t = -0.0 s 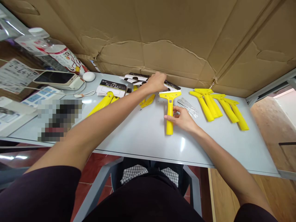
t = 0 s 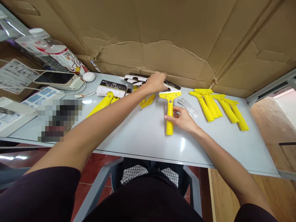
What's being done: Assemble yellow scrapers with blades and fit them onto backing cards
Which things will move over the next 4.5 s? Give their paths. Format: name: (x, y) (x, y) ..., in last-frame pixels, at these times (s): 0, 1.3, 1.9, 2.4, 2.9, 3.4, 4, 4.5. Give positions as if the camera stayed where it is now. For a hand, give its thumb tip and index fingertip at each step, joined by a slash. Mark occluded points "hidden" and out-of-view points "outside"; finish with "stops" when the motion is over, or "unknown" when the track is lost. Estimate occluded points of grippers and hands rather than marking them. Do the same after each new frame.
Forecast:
assembled yellow scraper: (170, 111) (182, 98) (170, 112) (160, 106) (158, 109) (162, 110) (166, 119) (156, 127)
black and white backing card: (172, 86) (166, 117) (166, 120) (159, 114) (161, 114) (162, 112) (176, 99) (165, 107)
left hand: (167, 91)/(167, 82) (158, 122)/(162, 116) (160, 123)/(160, 117) (157, 119)/(155, 107) (160, 125)/(155, 100) (160, 127)/(154, 97) (158, 137)/(165, 109) (158, 113)/(160, 114)
right hand: (163, 116)/(167, 114) (175, 102)/(178, 103) (159, 117)/(166, 116) (164, 115)/(167, 102) (159, 124)/(166, 103) (162, 121)/(167, 104) (175, 105)/(182, 100) (165, 115)/(171, 103)

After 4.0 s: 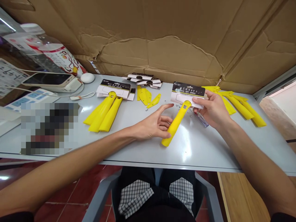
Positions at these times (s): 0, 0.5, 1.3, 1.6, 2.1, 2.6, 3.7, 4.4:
assembled yellow scraper: (179, 117) (168, 126) (172, 120) (171, 118) (172, 128) (174, 132) (173, 127) (170, 127)
black and white backing card: (188, 94) (176, 104) (167, 97) (162, 97) (164, 101) (173, 107) (168, 105) (169, 106)
left hand: (172, 137)/(174, 107) (171, 110)/(171, 111) (164, 101)/(164, 105) (159, 101)/(155, 92) (167, 110)/(170, 92) (167, 114)/(173, 111) (160, 111)/(160, 98) (159, 108)/(162, 107)
right hand: (190, 99)/(195, 95) (180, 111)/(184, 99) (168, 121)/(171, 107) (169, 124)/(172, 112) (173, 131)/(166, 112) (170, 125)/(168, 120) (171, 126)/(171, 112) (173, 124)/(166, 120)

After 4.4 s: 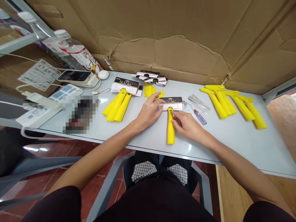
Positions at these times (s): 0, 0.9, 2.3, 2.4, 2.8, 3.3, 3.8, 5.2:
assembled yellow scraper: (171, 123) (169, 121) (113, 102) (115, 100) (116, 101) (116, 97) stops
black and white backing card: (172, 104) (171, 105) (123, 83) (125, 82) (124, 81) stops
yellow scraper body: (216, 102) (216, 102) (216, 102) (216, 102) (216, 102) (216, 102) (216, 102) (173, 121)
left hand: (162, 105)/(165, 104) (158, 127)/(160, 116) (123, 88)/(122, 82) (124, 89)/(125, 83) (126, 89)/(125, 81) (124, 88)/(122, 78) (168, 102)/(171, 99) (171, 103)/(172, 103)
right hand: (173, 120)/(168, 116) (175, 135)/(179, 121) (174, 136)/(177, 123) (174, 136)/(177, 123) (175, 137)/(176, 123) (176, 137)/(175, 128) (214, 100)/(221, 101) (190, 107)/(190, 108)

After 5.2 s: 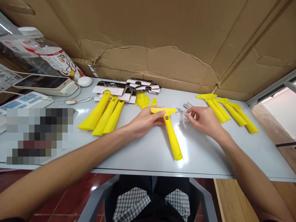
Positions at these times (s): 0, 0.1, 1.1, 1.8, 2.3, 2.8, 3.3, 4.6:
yellow scraper body: (171, 131) (172, 132) (167, 136) (168, 138) (168, 142) (168, 143) (168, 143) (171, 142)
metal scraper blade: hidden hidden (193, 111) (182, 109) (174, 116) (171, 118) (169, 118) (170, 116)
left hand: (167, 112)/(168, 112) (167, 112)/(168, 112) (172, 122)/(170, 117) (172, 123)/(170, 119) (174, 127)/(174, 121) (175, 128)/(173, 122) (175, 128)/(172, 122) (166, 114)/(169, 116)
right hand: (187, 115)/(186, 116) (197, 111)/(195, 111) (201, 114)/(200, 116) (190, 115)/(191, 116) (183, 120)/(184, 121) (180, 121)/(181, 123) (179, 121)/(180, 122) (180, 118)/(181, 118)

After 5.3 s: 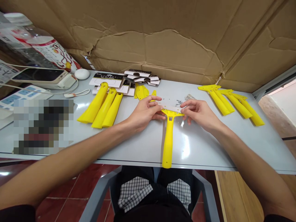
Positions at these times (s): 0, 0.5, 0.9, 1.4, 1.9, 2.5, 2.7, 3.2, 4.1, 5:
metal scraper blade: (171, 108) (172, 108) (172, 107) (174, 104) (174, 103) (174, 103) (174, 104) (172, 106) (172, 108) (172, 109)
right hand: (180, 110)/(180, 109) (180, 112)/(181, 107) (179, 110)/(182, 109) (184, 105)/(186, 106) (182, 108)/(182, 108) (184, 110)/(184, 108) (183, 110)/(184, 110) (183, 110)/(179, 110) (178, 111)/(179, 109) (179, 112)/(180, 109)

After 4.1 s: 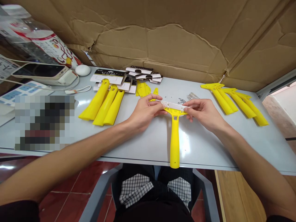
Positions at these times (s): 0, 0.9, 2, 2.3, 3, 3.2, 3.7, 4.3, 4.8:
metal scraper blade: (174, 106) (174, 107) (174, 107) (174, 107) (174, 106) (175, 106) (180, 107) hidden hidden
flat yellow cover plate: (155, 91) (155, 91) (152, 91) (154, 90) (158, 87) (161, 89) (168, 100) (175, 103) (177, 106)
left hand: (167, 105)/(161, 99) (167, 105)/(161, 98) (152, 98)/(156, 91) (151, 97)/(154, 77) (155, 86)/(152, 82) (156, 89)/(153, 87) (165, 95)/(164, 93) (167, 97)/(164, 97) (169, 101)/(167, 104)

